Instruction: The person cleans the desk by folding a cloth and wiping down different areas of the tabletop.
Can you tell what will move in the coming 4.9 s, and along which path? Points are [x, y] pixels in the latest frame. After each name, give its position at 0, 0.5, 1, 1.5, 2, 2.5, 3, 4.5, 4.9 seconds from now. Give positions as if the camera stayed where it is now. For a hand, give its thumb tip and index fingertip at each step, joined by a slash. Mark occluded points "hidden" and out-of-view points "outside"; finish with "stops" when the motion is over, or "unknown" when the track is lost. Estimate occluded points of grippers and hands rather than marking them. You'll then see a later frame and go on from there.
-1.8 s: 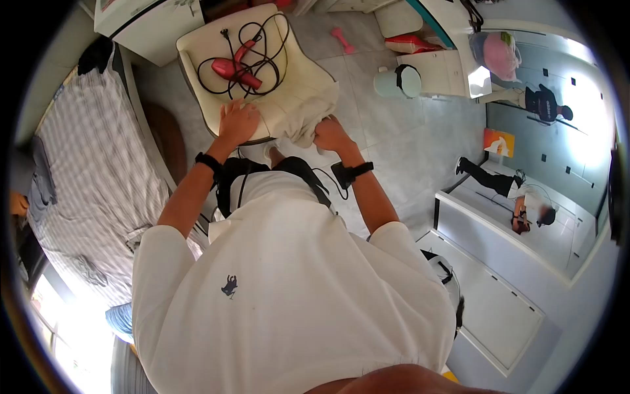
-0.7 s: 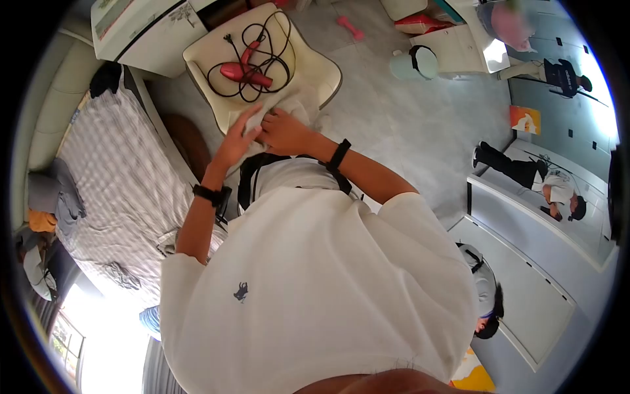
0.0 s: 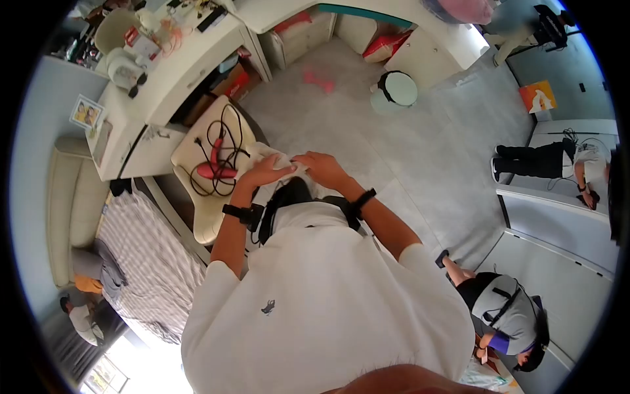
beige cleaning cloth: [273, 161] [364, 92] [391, 77] [422, 35] [446, 26] [438, 30] [438, 34] [464, 55] [464, 54]
left hand: [289, 172]/[270, 151] [351, 113]/[363, 97] [378, 69]/[382, 72] [409, 37]/[415, 34] [441, 23]/[446, 22] [418, 21]/[432, 23] [421, 30]/[426, 25] [455, 53]/[457, 50] [457, 53]/[460, 50]
right hand: [307, 171]/[296, 164] [369, 85]/[370, 80] [408, 90]/[409, 84] [437, 44]/[438, 36] [451, 38]/[455, 35] [434, 31]/[433, 29] [431, 30]/[431, 30] [466, 62]/[469, 58] [466, 60]/[470, 57]

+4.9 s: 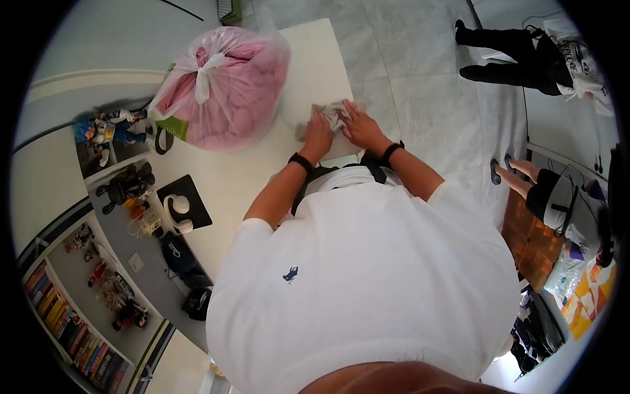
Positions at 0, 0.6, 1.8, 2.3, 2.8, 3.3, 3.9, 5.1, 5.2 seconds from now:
beige cleaning cloth: [332, 118] [327, 97] [323, 89] [305, 121] [319, 73] [318, 135] [312, 118] [301, 77] [307, 75]
left hand: [327, 134]/[322, 116] [318, 115]/[316, 92] [321, 117]/[313, 93] [302, 180]/[283, 156] [301, 190]/[282, 166] [304, 188]/[282, 166] [298, 185]/[282, 166] [323, 110]/[318, 88] [323, 109]/[319, 87]
right hand: [345, 129]/[341, 112] [337, 112]/[339, 89] [326, 101]/[332, 79] [301, 130]/[301, 114] [323, 69]/[318, 65] [332, 127]/[319, 127] [325, 136]/[326, 123] [299, 84]/[290, 79] [302, 85]/[292, 81]

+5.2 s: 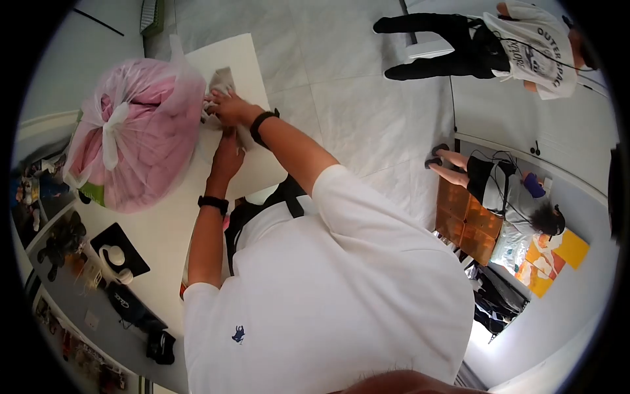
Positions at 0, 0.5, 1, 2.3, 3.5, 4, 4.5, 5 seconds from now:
beige cleaning cloth: [224, 103] [233, 154] [232, 151] [262, 155] [283, 169] [260, 176] [215, 202] [169, 251]
left hand: [243, 146]/[237, 121] [206, 191]/[201, 178] [235, 180]/[225, 154] [272, 159]/[279, 137] [287, 177]/[281, 164] [259, 199]/[251, 183] [218, 222]/[204, 212] [190, 269]/[173, 263]
right hand: [219, 116]/[209, 111] [240, 158]/[230, 141] [248, 180]/[237, 157] [274, 178]/[265, 165] [298, 207]/[297, 193] [270, 190]/[258, 177] [235, 209]/[216, 203] [187, 259]/[173, 252]

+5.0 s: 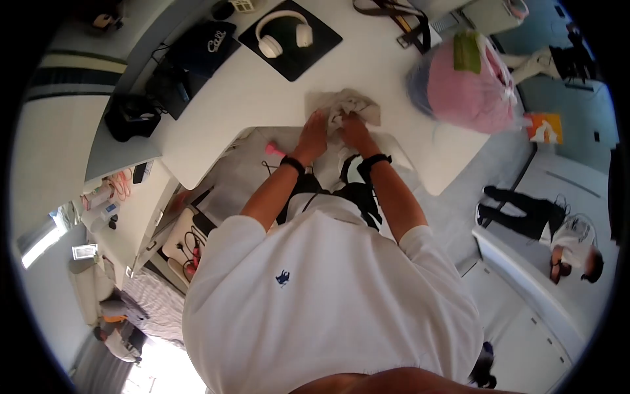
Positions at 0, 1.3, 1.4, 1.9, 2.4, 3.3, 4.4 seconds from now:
beige cleaning cloth: [343, 107] [365, 51] [363, 43] [362, 54] [340, 91] [261, 105] [222, 136]
left hand: [321, 135]/[323, 113] [297, 105]/[289, 83] [298, 104]/[289, 84] [312, 105]/[293, 84] [342, 117]/[341, 84] [289, 109]/[256, 96] [223, 137]/[221, 141]
right hand: [340, 130]/[340, 112] [362, 70]/[362, 49] [362, 61]/[360, 41] [358, 63]/[361, 63] [360, 103]/[351, 99] [302, 92]/[293, 77] [299, 95]/[292, 79]

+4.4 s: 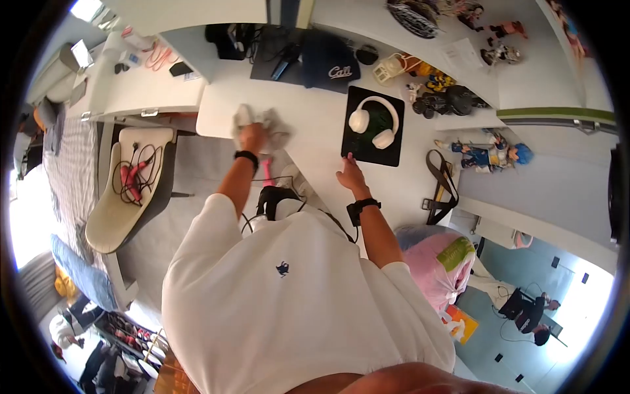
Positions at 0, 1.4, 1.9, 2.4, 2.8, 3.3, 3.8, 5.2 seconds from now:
beige cleaning cloth: [259, 128] [265, 127] [222, 124] [291, 150] [243, 129] [267, 132] stops
left hand: [259, 130]/[254, 130] [275, 136]/[280, 119] [221, 125]/[219, 121] [288, 152]/[292, 143] [244, 136]/[239, 126] [270, 137]/[261, 124] [276, 137]/[259, 116] [271, 139]/[272, 118]
right hand: [337, 173]/[343, 157] [338, 177]/[345, 157] [339, 187]/[340, 173] [338, 175]/[339, 159] [337, 173]/[338, 160] [338, 175]/[339, 162] [337, 176]/[340, 163] [334, 183]/[338, 170]

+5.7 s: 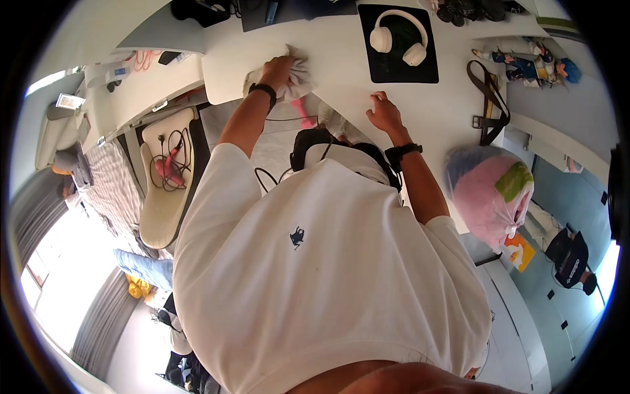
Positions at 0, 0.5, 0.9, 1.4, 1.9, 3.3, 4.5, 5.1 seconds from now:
beige cleaning cloth: [282, 75] [234, 74] [274, 75] [258, 79] [319, 80] [284, 82] [422, 184] [403, 157]
left hand: [289, 84]/[291, 63] [242, 73]/[235, 58] [285, 77]/[278, 60] [261, 81]/[250, 62] [332, 78]/[322, 65] [297, 99]/[290, 85] [402, 181]/[407, 177] [384, 160]/[392, 158]
right hand: [370, 111]/[372, 99] [370, 109]/[375, 100] [364, 98]/[370, 93] [362, 98]/[372, 94] [346, 94]/[350, 91] [312, 95]/[310, 90] [412, 202]/[426, 206] [403, 177]/[407, 172]

